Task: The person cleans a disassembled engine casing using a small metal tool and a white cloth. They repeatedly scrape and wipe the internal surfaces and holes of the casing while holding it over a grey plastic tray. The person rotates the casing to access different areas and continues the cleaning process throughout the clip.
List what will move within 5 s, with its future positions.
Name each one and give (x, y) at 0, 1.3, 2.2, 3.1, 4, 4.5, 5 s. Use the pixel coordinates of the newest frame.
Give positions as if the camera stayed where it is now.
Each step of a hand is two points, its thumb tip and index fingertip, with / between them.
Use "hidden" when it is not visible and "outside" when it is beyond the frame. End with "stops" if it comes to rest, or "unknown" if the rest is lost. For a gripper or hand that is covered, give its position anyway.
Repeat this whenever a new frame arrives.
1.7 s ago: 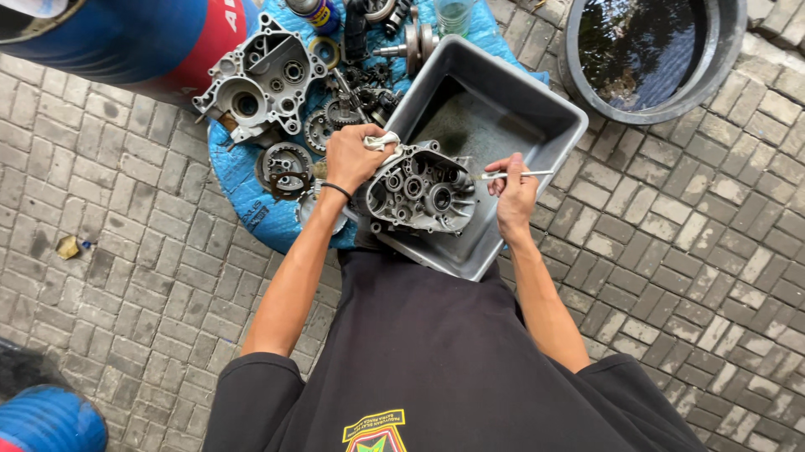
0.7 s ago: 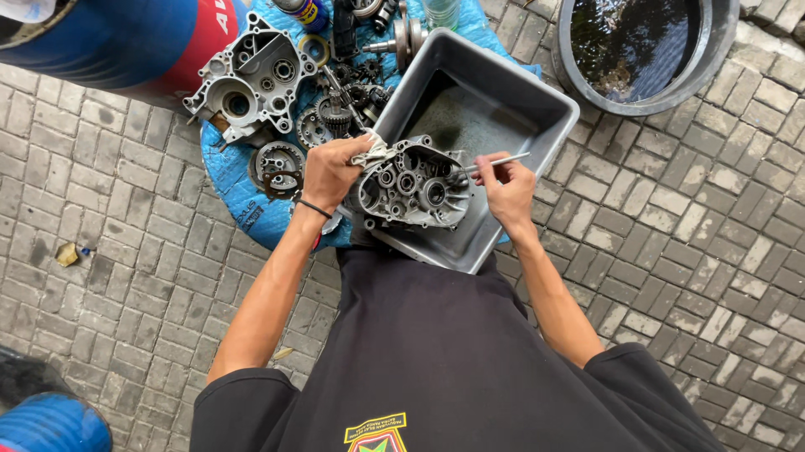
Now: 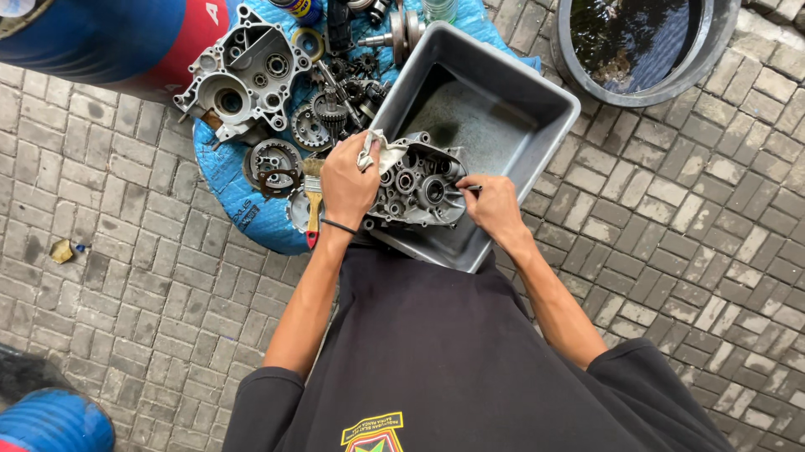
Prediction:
white cloth: (380, 152) (377, 152) (376, 150) (379, 148) (456, 203) (463, 205) (467, 209)
thin metal scraping tool: (468, 187) (471, 184) (456, 206) (458, 202) (507, 172) stops
left hand: (379, 140)/(375, 141) (369, 138)/(371, 140) (370, 139)/(372, 140) (374, 140)/(374, 141) (448, 208)/(441, 198) (461, 210)/(455, 205) (464, 201)/(459, 196)
right hand: (462, 189)/(456, 185) (462, 192)/(457, 191) (452, 212)/(444, 211) (459, 202)/(450, 206) (494, 174)/(488, 172) stops

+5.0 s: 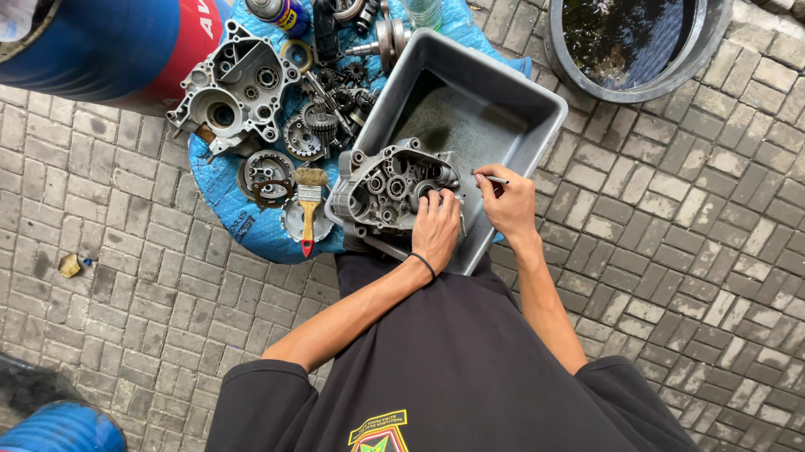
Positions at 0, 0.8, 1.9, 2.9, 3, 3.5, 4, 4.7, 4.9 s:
white cloth: (458, 213) hidden hidden hidden (465, 219) (432, 163) (452, 172) (467, 220) (386, 187)
thin metal scraping tool: (491, 177) (493, 176) (457, 180) (459, 181) (462, 169) (499, 152) (472, 168) (472, 155) (443, 178)
left hand: (454, 206)/(449, 201) (460, 211)/(453, 198) (454, 206)/(451, 206) (459, 208)/(453, 205) (459, 212)/(454, 208) (429, 177)/(417, 155) (473, 212)/(442, 168) (468, 231)/(460, 226) (378, 188)/(376, 188)
right hand: (479, 175)/(475, 175) (486, 168)/(478, 167) (445, 179)/(440, 178) (449, 181)/(444, 179) (453, 169)/(447, 168) (492, 149)/(486, 144) (463, 161)/(454, 153) (473, 148)/(462, 147) (428, 179)/(423, 172)

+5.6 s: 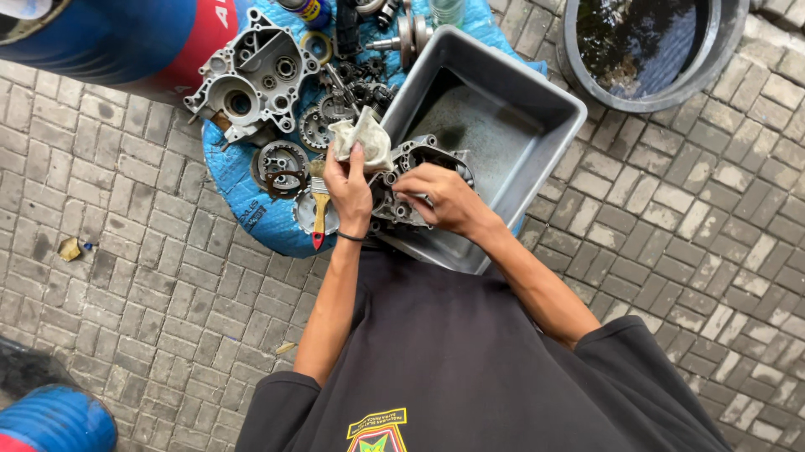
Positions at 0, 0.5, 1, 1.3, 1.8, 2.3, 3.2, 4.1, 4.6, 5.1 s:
thin metal scraping tool: (414, 195) (419, 195) (435, 196) (432, 212) (429, 212) (428, 216) (425, 210) (418, 200) (415, 212) (412, 206)
right hand: (399, 195)/(393, 191) (399, 194)/(398, 194) (420, 194)/(412, 197) (415, 205)/(403, 211) (414, 214)/(404, 221) (410, 216)/(403, 222) (409, 202)/(397, 210) (401, 190)/(388, 200) (412, 199)/(390, 209) (394, 205)/(392, 204)

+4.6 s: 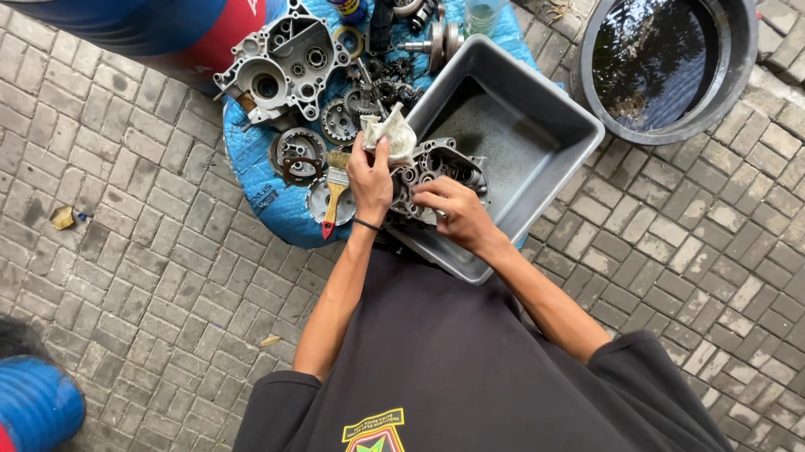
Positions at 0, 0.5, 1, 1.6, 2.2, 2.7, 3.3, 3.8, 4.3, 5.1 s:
thin metal scraping tool: (434, 210) (432, 203) (434, 197) (449, 184) (450, 177) (452, 171) (444, 177) (432, 209) (437, 206) (454, 180)
right hand: (432, 197)/(410, 204) (415, 200)/(413, 199) (419, 190)/(409, 192) (430, 178)/(423, 178) (434, 167)/(425, 168) (439, 164)/(430, 165) (417, 169)/(414, 167) (409, 186)/(402, 186) (410, 187)/(406, 184) (430, 170)/(424, 168)

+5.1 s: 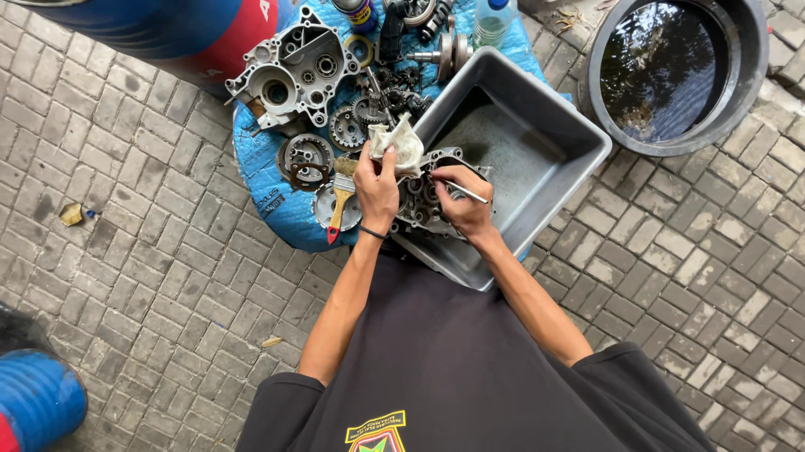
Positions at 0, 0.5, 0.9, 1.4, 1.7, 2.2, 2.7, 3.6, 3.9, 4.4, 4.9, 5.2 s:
thin metal scraping tool: (462, 190) (452, 207) (451, 204) (452, 203) (472, 185) (464, 194) (463, 183) (456, 185) (453, 188) (454, 184) (455, 203) (462, 209)
right hand: (438, 179)/(431, 177) (428, 201)/(422, 199) (432, 194)/(424, 193) (435, 192)/(428, 190) (448, 182)/(441, 178) (442, 186)/(436, 184) (441, 181)/(436, 177) (431, 190)/(425, 186) (429, 192)/(423, 188) (430, 188)/(426, 183) (434, 192)/(426, 189) (437, 199)/(429, 198)

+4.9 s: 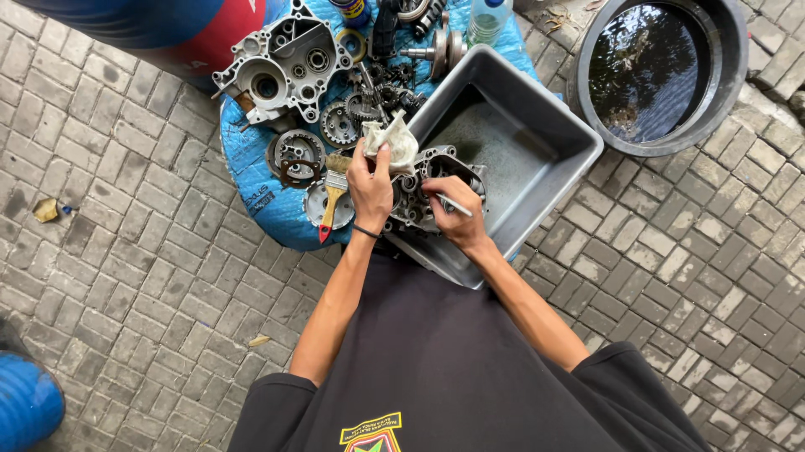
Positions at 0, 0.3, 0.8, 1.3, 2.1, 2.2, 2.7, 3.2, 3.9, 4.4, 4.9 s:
thin metal scraping tool: (450, 202) (457, 209) (464, 197) (466, 182) (458, 174) (474, 165) (468, 168) (475, 173) (474, 172) (473, 197) (460, 215)
right hand: (428, 191)/(421, 188) (432, 198)/(424, 197) (436, 187)/(428, 188) (433, 192)/(431, 184) (434, 182)/(430, 177) (447, 174)/(443, 168) (440, 178)/(438, 172) (441, 178)/(439, 172) (450, 175)/(446, 169) (453, 191)/(444, 185) (442, 208)/(435, 202)

